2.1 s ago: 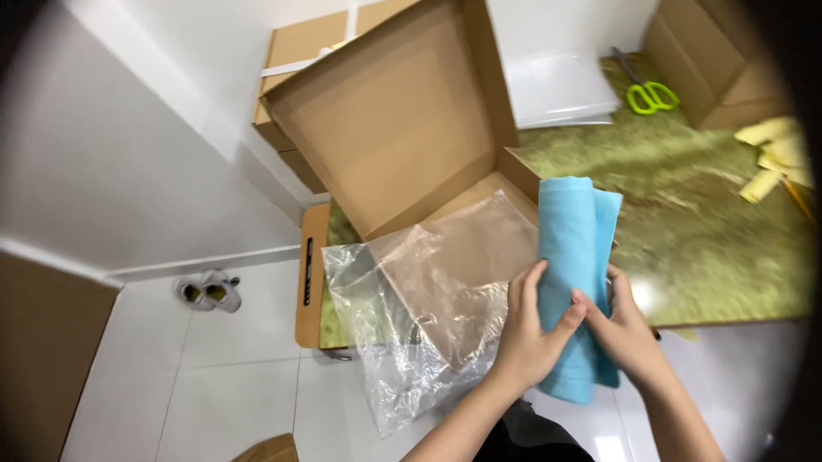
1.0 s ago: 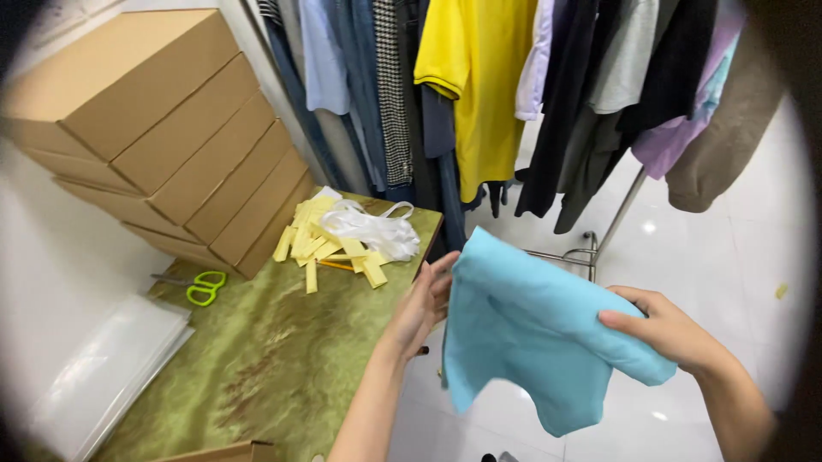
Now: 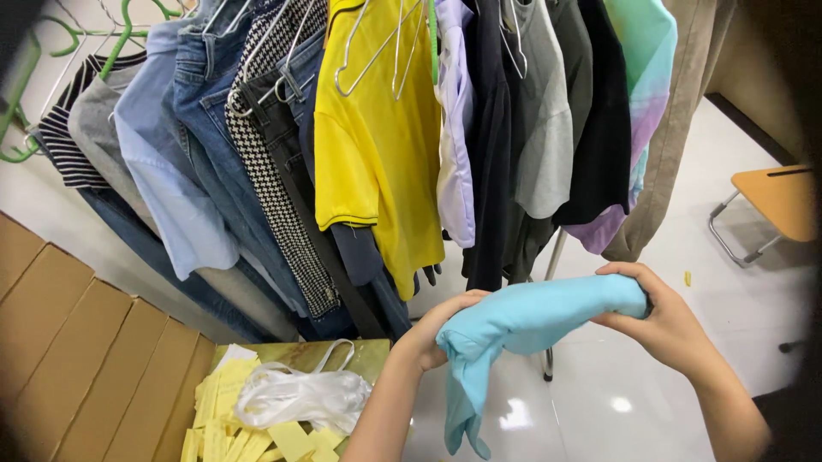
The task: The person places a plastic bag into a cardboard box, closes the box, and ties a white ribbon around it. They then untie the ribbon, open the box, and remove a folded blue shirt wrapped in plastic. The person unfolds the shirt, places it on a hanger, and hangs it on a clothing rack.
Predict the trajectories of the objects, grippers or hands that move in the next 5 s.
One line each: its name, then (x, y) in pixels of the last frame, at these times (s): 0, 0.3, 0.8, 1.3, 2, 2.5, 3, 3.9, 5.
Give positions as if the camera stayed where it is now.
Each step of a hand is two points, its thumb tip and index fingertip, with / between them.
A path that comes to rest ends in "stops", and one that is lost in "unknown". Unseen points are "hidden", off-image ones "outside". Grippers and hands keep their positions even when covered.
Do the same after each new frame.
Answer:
light blue polo shirt: (533, 327) (520, 314) (542, 331) (524, 342) (493, 290) (476, 259) (473, 190) (475, 180) (517, 286)
silver wire hanger: (514, 36) (514, 36) (514, 36) (514, 36) (514, 36) (514, 36) (514, 36) (511, 32) (619, 252)
left hand: (482, 305)/(497, 298) (424, 271)/(419, 237) (493, 300)/(498, 273) (497, 307)/(517, 313) (462, 273)/(463, 262) (460, 192)/(459, 203) (470, 139)/(446, 164) (473, 127)/(475, 130) (481, 205)/(488, 215)
right hand: (594, 318)/(597, 276) (580, 266)/(563, 256) (582, 278)/(557, 274) (564, 307)/(572, 245) (527, 239)/(520, 229) (547, 173)/(522, 175) (516, 6)/outside outside (615, 227)/(597, 241)

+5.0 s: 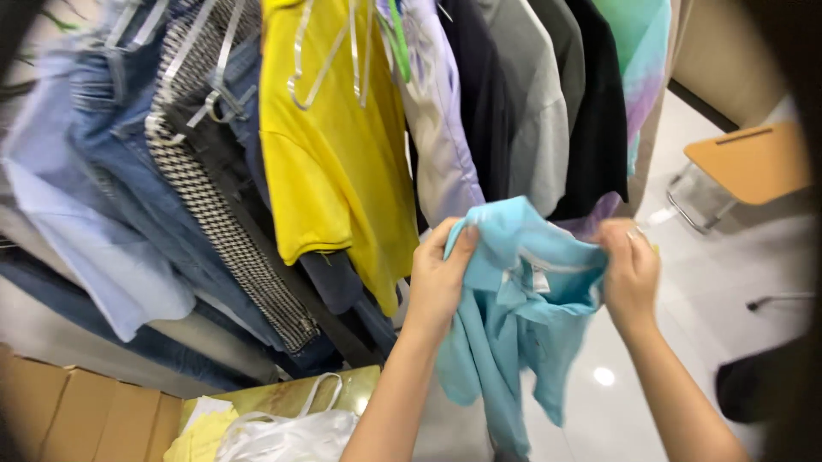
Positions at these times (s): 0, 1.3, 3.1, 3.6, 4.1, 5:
light blue polo shirt: (520, 308) (553, 366) (573, 393) (676, 389) (620, 273) (453, 94)
silver wire hanger: (616, 250) (568, 272) (553, 295) (692, 277) (601, 144) outside
left hand: (473, 224)/(481, 233) (480, 304)/(466, 309) (469, 285)/(474, 275) (545, 236)/(536, 224) (484, 194)/(458, 165) (427, 69)/(426, 76)
right hand: (615, 227)/(597, 244) (563, 274)/(569, 276) (723, 407)/(685, 399) unknown

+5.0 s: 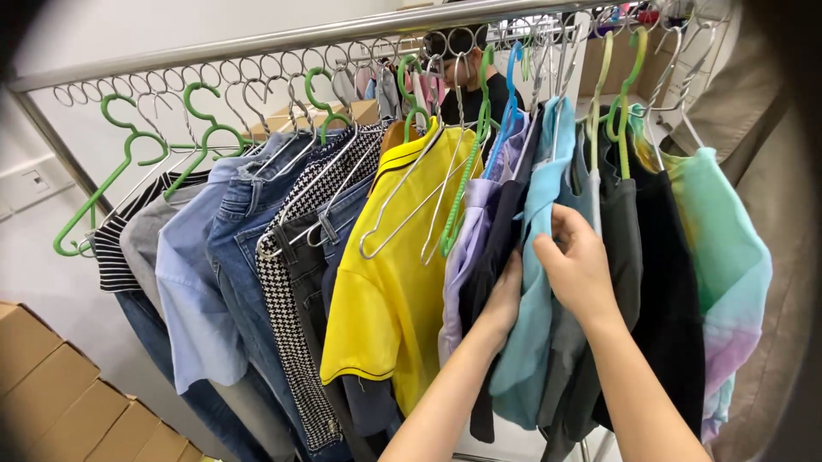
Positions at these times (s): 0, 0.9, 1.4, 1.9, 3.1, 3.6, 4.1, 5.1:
light blue polo shirt: (539, 269) (558, 195) hidden hidden hidden hidden hidden hidden
left hand: (517, 244)/(518, 240) (568, 376)/(546, 341) outside unknown
right hand: (539, 239)/(537, 210) (535, 302)/(546, 269) outside outside outside outside outside unknown

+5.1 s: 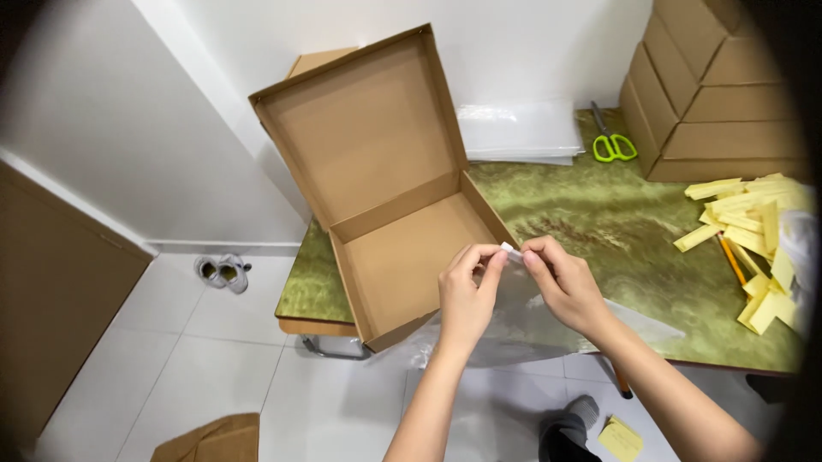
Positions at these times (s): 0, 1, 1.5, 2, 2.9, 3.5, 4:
clear plastic zip bag: (527, 314) (502, 284) (467, 284) (477, 308) (491, 282) (542, 250) (541, 286)
left hand: (505, 254)/(506, 255) (425, 200)/(431, 209) (370, 205)/(367, 202) (399, 291)/(377, 287) (389, 267)/(388, 273) (441, 216)/(428, 183) (509, 223)/(514, 224)
right hand: (528, 254)/(517, 254) (623, 261)/(627, 262) (575, 197)/(566, 210) (545, 194)/(544, 207) (591, 262)/(582, 261) (658, 217)/(671, 178) (624, 249)/(660, 207)

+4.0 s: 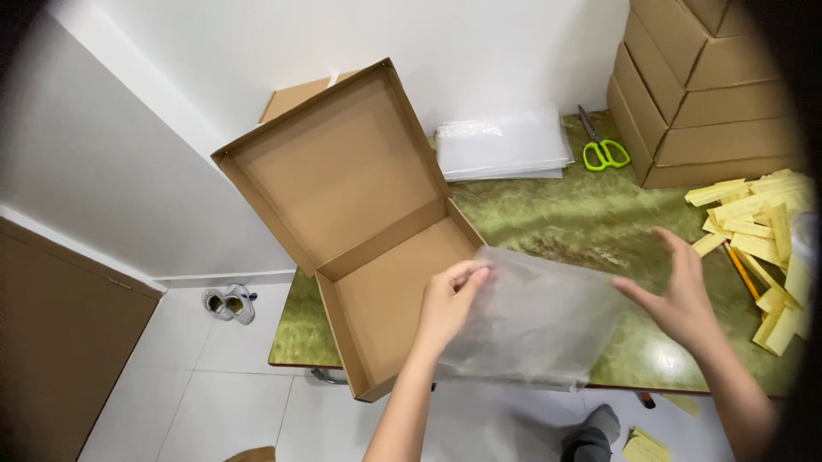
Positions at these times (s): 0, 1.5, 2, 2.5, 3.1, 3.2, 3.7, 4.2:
clear plastic zip bag: (533, 321) (507, 331) (544, 302) (542, 284) (504, 281) (522, 263) (529, 326) (521, 331)
left hand: (483, 271)/(490, 270) (433, 294)/(437, 302) (475, 278)/(473, 285) (476, 302)/(487, 290) (441, 281)/(448, 276) (446, 290)/(453, 280) (447, 319)/(452, 318) (453, 351)/(450, 327)
right hand: (614, 284)/(650, 233) (525, 247)/(528, 263) (584, 234)/(583, 240) (635, 201)/(626, 210) (584, 290)/(584, 307) (598, 285)/(594, 295) (583, 346)/(594, 335) (618, 331)/(614, 328)

